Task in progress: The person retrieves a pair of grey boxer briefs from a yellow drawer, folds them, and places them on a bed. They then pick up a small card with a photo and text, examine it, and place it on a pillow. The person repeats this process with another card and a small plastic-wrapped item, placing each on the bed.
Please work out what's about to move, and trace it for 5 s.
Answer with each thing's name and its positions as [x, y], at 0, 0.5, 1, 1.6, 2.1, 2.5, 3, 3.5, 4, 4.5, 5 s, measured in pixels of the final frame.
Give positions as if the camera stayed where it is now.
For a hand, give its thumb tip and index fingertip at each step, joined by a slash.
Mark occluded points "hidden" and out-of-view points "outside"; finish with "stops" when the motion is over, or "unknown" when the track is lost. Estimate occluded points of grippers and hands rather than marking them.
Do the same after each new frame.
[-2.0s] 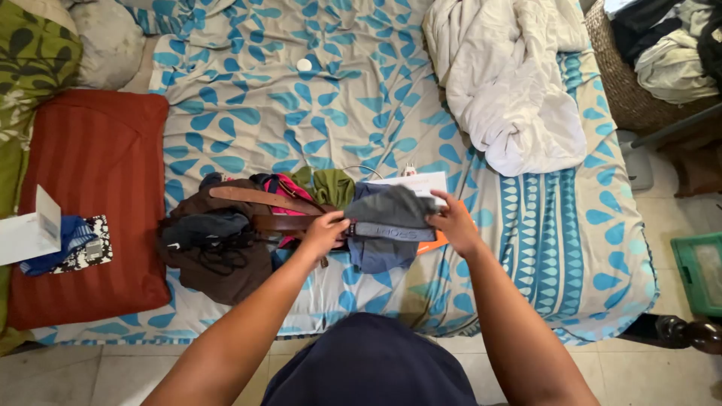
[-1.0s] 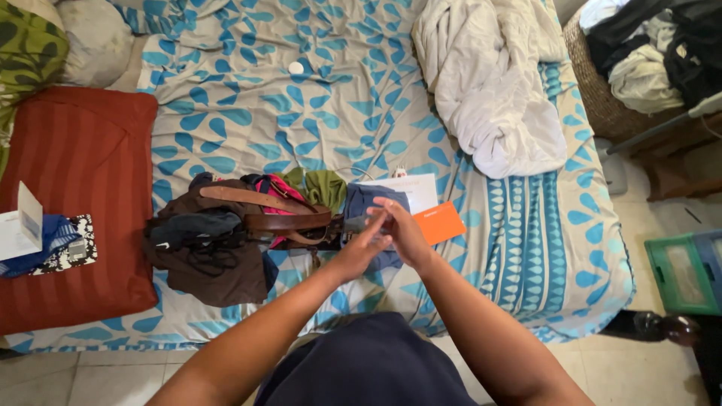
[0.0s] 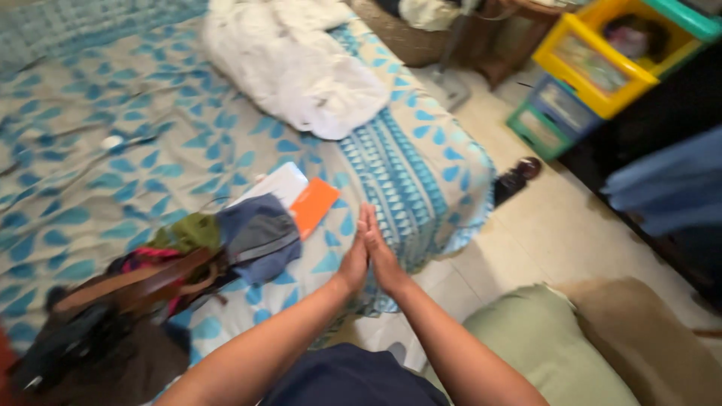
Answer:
light grey briefs with blue waistband: hidden hidden hidden hidden [600, 53] [600, 53] [600, 53] [600, 53] [600, 53] [582, 62] [643, 8]
left hand: [357, 222]/[367, 205] [558, 246]/[556, 237] [657, 212]/[649, 186] [691, 116]/[689, 116] outside outside outside [624, 34]/[617, 35] [613, 35]/[597, 39] [615, 30]/[604, 34] [640, 10]/[639, 1]
right hand: [371, 232]/[371, 209] [567, 242]/[570, 223] [658, 224]/[645, 206] [697, 111]/[684, 101] outside outside outside [641, 54]/[637, 57] [605, 63]/[614, 47] [591, 71]/[588, 76] outside/[641, 5]

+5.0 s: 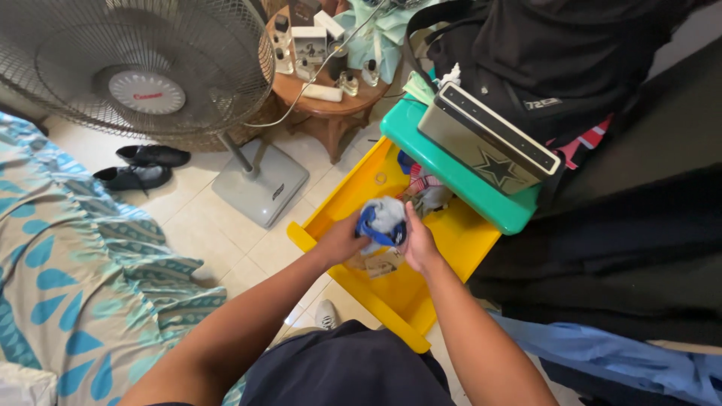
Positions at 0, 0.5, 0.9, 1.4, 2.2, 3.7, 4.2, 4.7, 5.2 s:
light grey briefs with blue waistband: [382, 222] [384, 208] [390, 211] [378, 211] [438, 234] [349, 290] [314, 259] [358, 277] [367, 286]
left hand: [371, 241]/[373, 213] [354, 200]/[348, 193] [337, 181]/[331, 170] [332, 161]/[318, 169] [337, 208]/[344, 192] [338, 287]/[321, 292] [171, 234]/[176, 218] [218, 235]/[235, 228] [250, 277]/[259, 264]
right hand: [410, 208]/[387, 205] [426, 200]/[427, 197] [448, 193]/[443, 198] [433, 229]/[428, 209] [528, 224]/[528, 215] [372, 285]/[386, 262] [446, 234]/[435, 221] [497, 264]/[492, 237] [491, 235]/[481, 221]

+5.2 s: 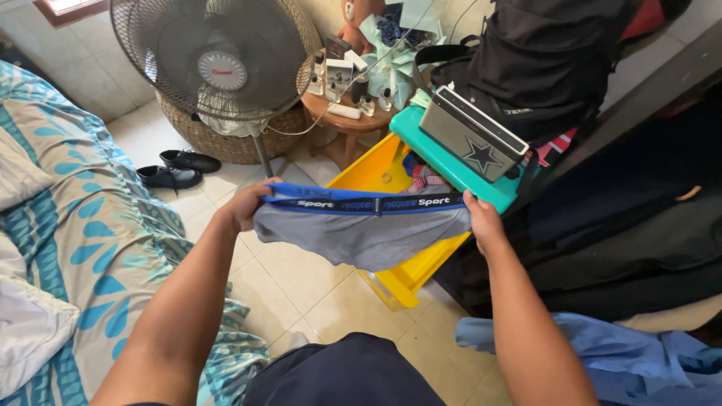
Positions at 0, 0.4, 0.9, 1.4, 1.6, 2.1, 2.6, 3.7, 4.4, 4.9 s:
light grey briefs with blue waistband: [363, 223] [381, 234] [400, 252] [409, 258] [410, 258] [405, 253] [351, 262] [200, 405] outside outside
left hand: [274, 197]/[283, 190] [294, 202]/[304, 192] [312, 219]/[317, 230] [317, 234]/[319, 228] [310, 227]/[313, 227] [301, 215]/[300, 223] [316, 231]/[310, 233] [181, 386]/[150, 388] outside outside
right hand: [466, 192]/[461, 187] [468, 206]/[466, 194] [490, 224]/[478, 225] [505, 216]/[493, 215] [505, 220]/[492, 216] [495, 219]/[487, 205] [393, 237]/[389, 226] [243, 392]/[241, 363] outside/[169, 401] outside

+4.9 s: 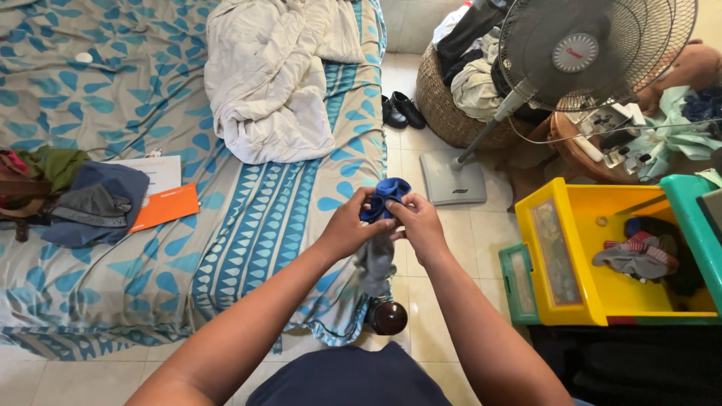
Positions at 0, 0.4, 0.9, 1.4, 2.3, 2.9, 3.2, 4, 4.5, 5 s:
light grey briefs with blue waistband: [381, 226] [389, 205] [427, 230] [380, 242] [135, 303] outside [8, 222] outside outside outside
left hand: [389, 225]/[379, 197] [389, 197]/[385, 173] [391, 191]/[375, 167] [373, 242]/[344, 220] [129, 315]/[143, 307] outside/[11, 266] [19, 243]/outside outside [10, 242]/[22, 224] outside
right hand: [391, 204]/[397, 206] [423, 191]/[419, 171] [416, 222]/[398, 207] [383, 221]/[368, 226] [152, 276]/[150, 288] [34, 240]/[37, 241] [45, 221]/[60, 218] [22, 193]/[27, 181] [67, 222]/[74, 217] outside

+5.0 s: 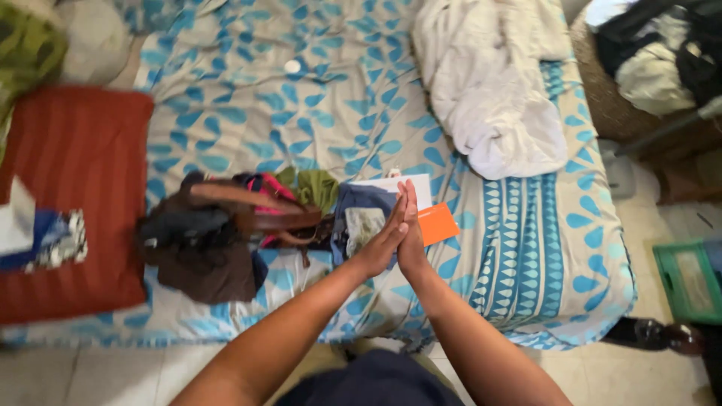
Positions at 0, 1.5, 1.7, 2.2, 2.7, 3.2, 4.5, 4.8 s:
left hand: [403, 228]/[401, 198] outside outside outside outside outside outside outside
right hand: [412, 210]/[407, 183] outside outside outside outside outside outside outside

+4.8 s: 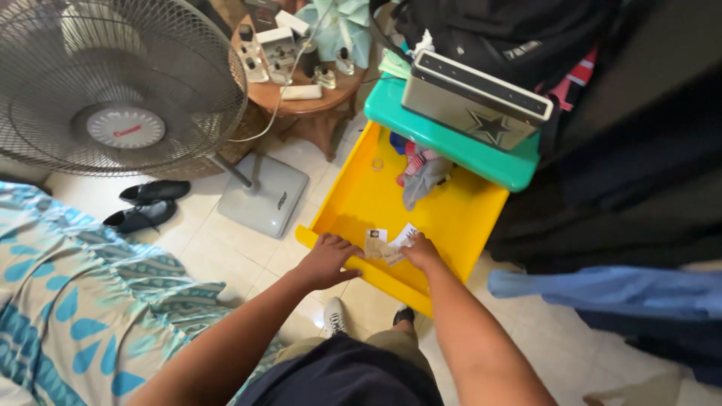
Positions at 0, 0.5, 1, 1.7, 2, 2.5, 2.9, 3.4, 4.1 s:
white photo ID card: [376, 238] [380, 239] [406, 220] [433, 180] [419, 184] [393, 185] [383, 195] [362, 195] [399, 247]
left hand: [358, 277]/[360, 258] [364, 244]/[361, 232] [397, 222]/[398, 207] [412, 177]/[413, 182] [397, 185]/[398, 190] [369, 195]/[371, 186] [355, 203]/[357, 206] [353, 227]/[356, 210] [384, 256]/[384, 252]
right hand: [399, 249]/[412, 237] [392, 238]/[395, 235] [441, 226]/[435, 217] [454, 187]/[442, 189] [443, 190]/[431, 191] [412, 194]/[404, 195] [408, 204]/[402, 205] [352, 222]/[359, 218] [418, 251]/[414, 250]

